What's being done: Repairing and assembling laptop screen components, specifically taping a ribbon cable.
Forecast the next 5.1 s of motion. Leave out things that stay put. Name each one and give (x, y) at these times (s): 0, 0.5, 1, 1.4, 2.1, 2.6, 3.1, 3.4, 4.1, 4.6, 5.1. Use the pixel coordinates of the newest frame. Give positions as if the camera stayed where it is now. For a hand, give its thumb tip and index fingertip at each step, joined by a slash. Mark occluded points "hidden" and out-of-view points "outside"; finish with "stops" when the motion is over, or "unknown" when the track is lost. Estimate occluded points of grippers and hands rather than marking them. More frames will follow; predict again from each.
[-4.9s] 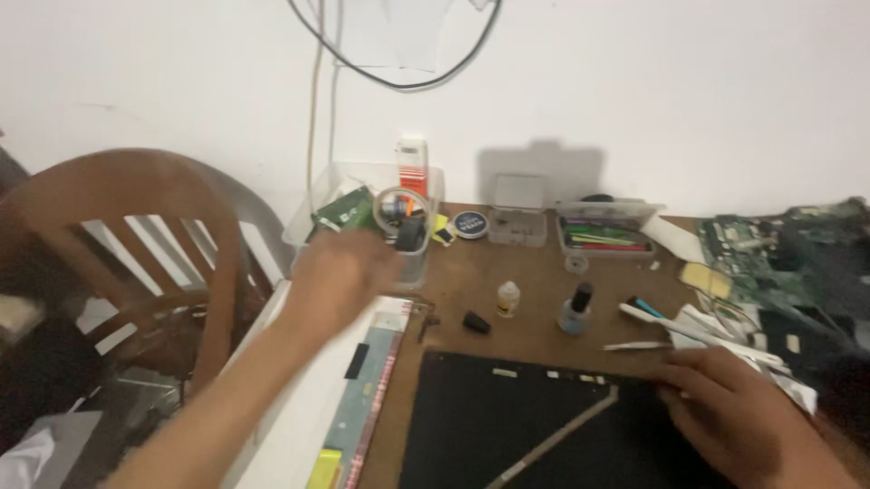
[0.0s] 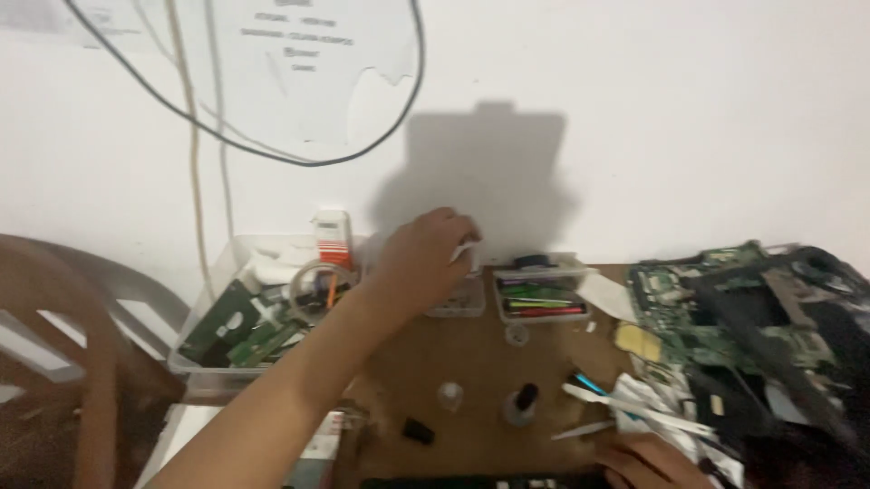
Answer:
black electrical tape roll: (530, 261) (555, 250) (584, 205) outside outside outside outside outside outside outside outside
left hand: (467, 258)/(472, 242) (537, 255)/(529, 247) (565, 221)/(562, 220) outside/(504, 480) outside outside outside outside outside outside outside
right hand: (612, 468)/(603, 453) (615, 480)/(607, 448) (623, 466)/(607, 446) outside/(632, 448) outside outside outside outside outside outside outside

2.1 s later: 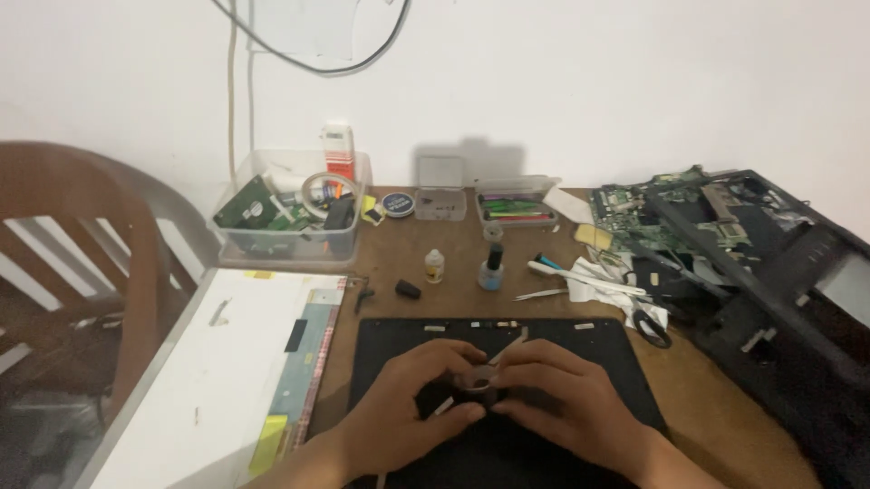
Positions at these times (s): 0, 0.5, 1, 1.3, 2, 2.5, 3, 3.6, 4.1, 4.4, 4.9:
black electrical tape roll: (476, 384) (487, 379) (480, 393) (482, 392) (475, 352) (475, 378) (490, 378) (482, 374) (477, 379) stops
left hand: (477, 415)/(474, 378) (465, 403)/(472, 368) (466, 407)/(469, 374) (462, 414)/(461, 374) (452, 369)/(456, 342) (474, 386)/(477, 362) (467, 385)/(485, 376) (478, 394)/(472, 355) (472, 400)/(474, 371) stops
right hand: (502, 412)/(497, 379) (519, 397)/(510, 365) (502, 412)/(493, 377) (512, 408)/(492, 380) (522, 369)/(503, 337) (502, 397)/(485, 375) (515, 398)/(501, 384) (504, 400)/(500, 383) (495, 416)/(476, 384) stops

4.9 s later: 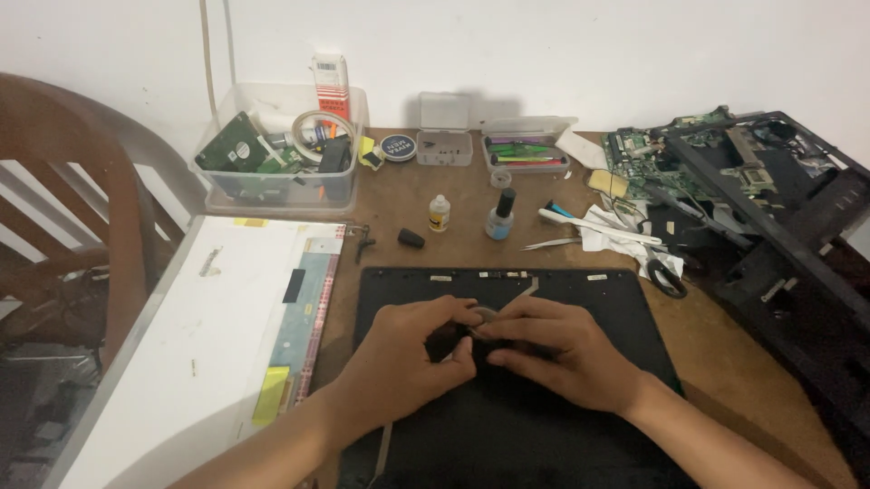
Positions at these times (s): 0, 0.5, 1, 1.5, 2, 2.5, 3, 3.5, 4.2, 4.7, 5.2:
black electrical tape roll: (483, 329) (478, 330) (494, 338) (495, 357) (493, 349) (487, 353) (490, 350) (488, 368) (497, 341) (493, 360) (502, 349)
left hand: (471, 348)/(474, 318) (456, 343)/(473, 313) (475, 361)/(480, 322) (482, 385)/(476, 352) (481, 379)/(482, 344) (475, 372)/(467, 344) (483, 368)/(484, 331) (483, 387)/(483, 359) (485, 366)/(480, 334) (489, 384)/(484, 360) (490, 380)/(490, 336)
right hand: (496, 364)/(480, 333) (493, 363)/(477, 334) (513, 325)/(486, 323) (507, 339)/(478, 341) (509, 341)/(480, 337) (501, 341)/(472, 343) (506, 335)/(478, 340) (500, 354)/(468, 346) (510, 337)/(485, 335) (506, 358)/(478, 351) (517, 349)/(491, 334)

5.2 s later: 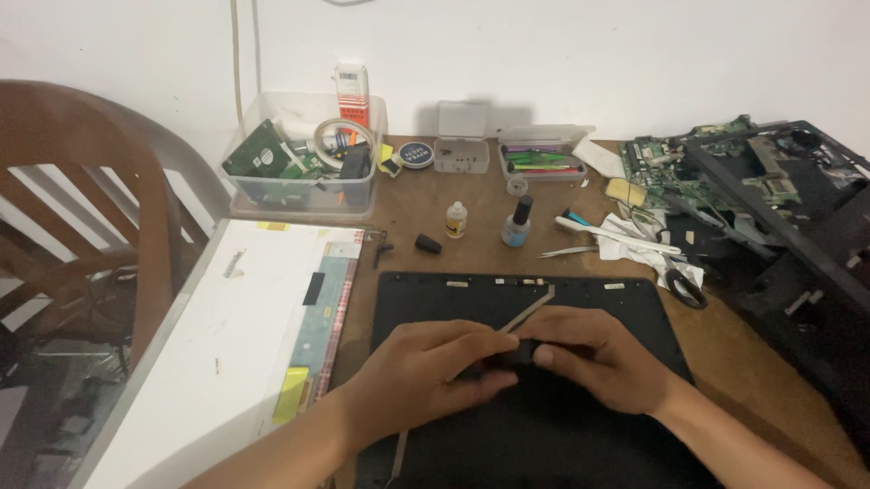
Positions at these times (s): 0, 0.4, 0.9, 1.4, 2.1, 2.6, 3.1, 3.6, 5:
black electrical tape roll: (521, 356) (518, 362) (515, 377) (523, 365) (515, 376) (526, 387) (531, 373) (509, 345) (469, 371)
left hand: (509, 386)/(511, 343) (496, 375)/(502, 358) (491, 382)/(492, 357) (475, 364)/(471, 339) (492, 382)/(488, 361) (491, 382)/(486, 379) (501, 377)/(498, 342) (485, 341)/(481, 331) (457, 331)/(450, 332)
right hand: (536, 357)/(509, 341) (532, 360)/(504, 352) (522, 356)/(499, 354) (533, 339)/(506, 342) (519, 354)/(495, 351) (519, 359)/(500, 367) (531, 333)/(505, 351) (519, 381)/(503, 298) (511, 356)/(511, 354)

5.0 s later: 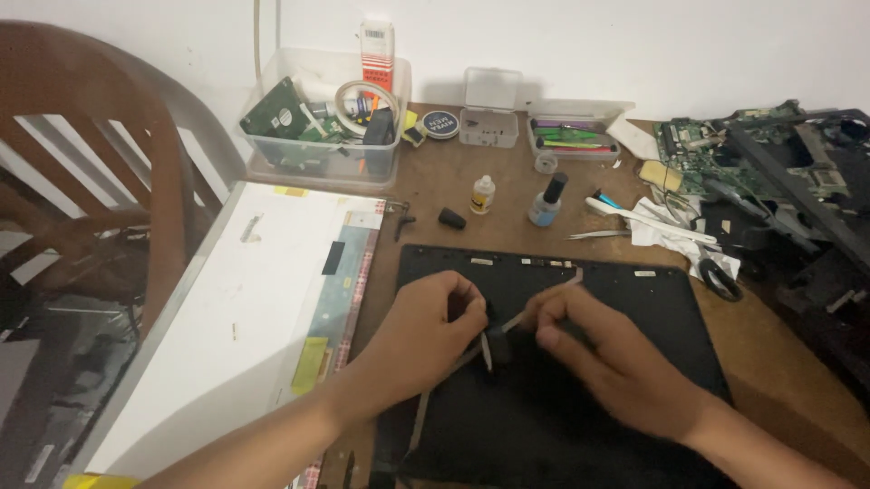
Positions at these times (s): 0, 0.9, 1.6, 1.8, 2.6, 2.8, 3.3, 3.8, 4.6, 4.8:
black electrical tape roll: (495, 348) (665, 242) (659, 244) (657, 256) (620, 275) (613, 293) (617, 330) (605, 269) (593, 276) (594, 275)
left hand: (485, 306)/(477, 307) (469, 371)/(455, 347) (458, 386)/(458, 355) (476, 362)/(455, 342) (583, 267)/(575, 256) (575, 281)/(565, 258) (606, 329)/(586, 270) (533, 263)/(546, 252) (533, 289)/(560, 265) (532, 292)/(559, 266)
right hand: (541, 335)/(541, 333) (682, 238)/(678, 227) (667, 249)/(664, 220) (670, 260)/(661, 236) (629, 293)/(623, 256) (627, 311)/(615, 283) (623, 347)/(600, 317) (619, 264)/(598, 248) (608, 271)/(590, 256) (606, 269)/(585, 255)

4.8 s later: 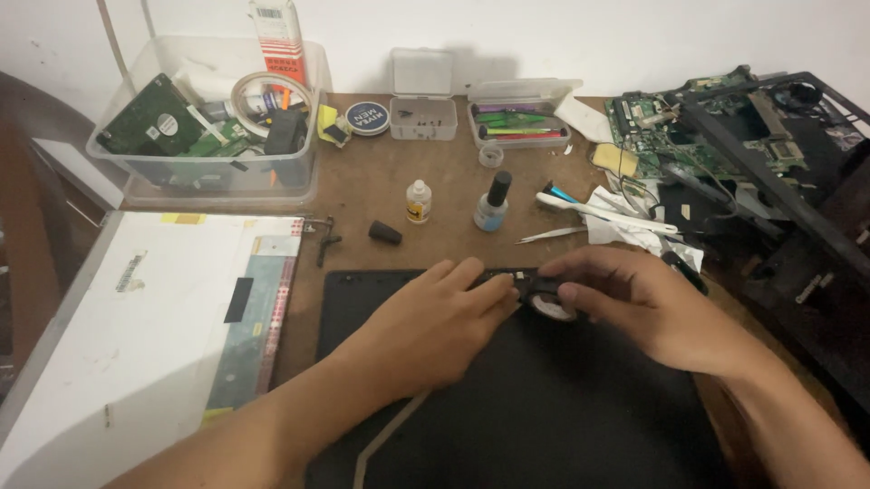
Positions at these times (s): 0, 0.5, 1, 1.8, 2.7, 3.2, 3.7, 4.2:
black electrical tape roll: (551, 302) (558, 304) (545, 294) (561, 303) (573, 313) (561, 301) (547, 300) (541, 309)
black-handled scissors: (681, 264) (681, 264) (681, 264) (681, 264) (681, 264) (676, 258) (672, 253) (668, 248)
left hand: (481, 331)/(511, 295) (496, 336)/(506, 301) (496, 359)/(524, 295) (515, 367)/(521, 290) (514, 381)/(525, 297) (527, 367)/(528, 306) (532, 311)/(543, 270) (519, 303)/(527, 284)
right hand: (564, 293)/(540, 275) (549, 297)/(535, 278) (557, 297)/(545, 279) (565, 322)/(541, 282) (574, 334)/(556, 296) (562, 298)/(560, 276) (566, 293)/(558, 260) (684, 268)/(689, 243)

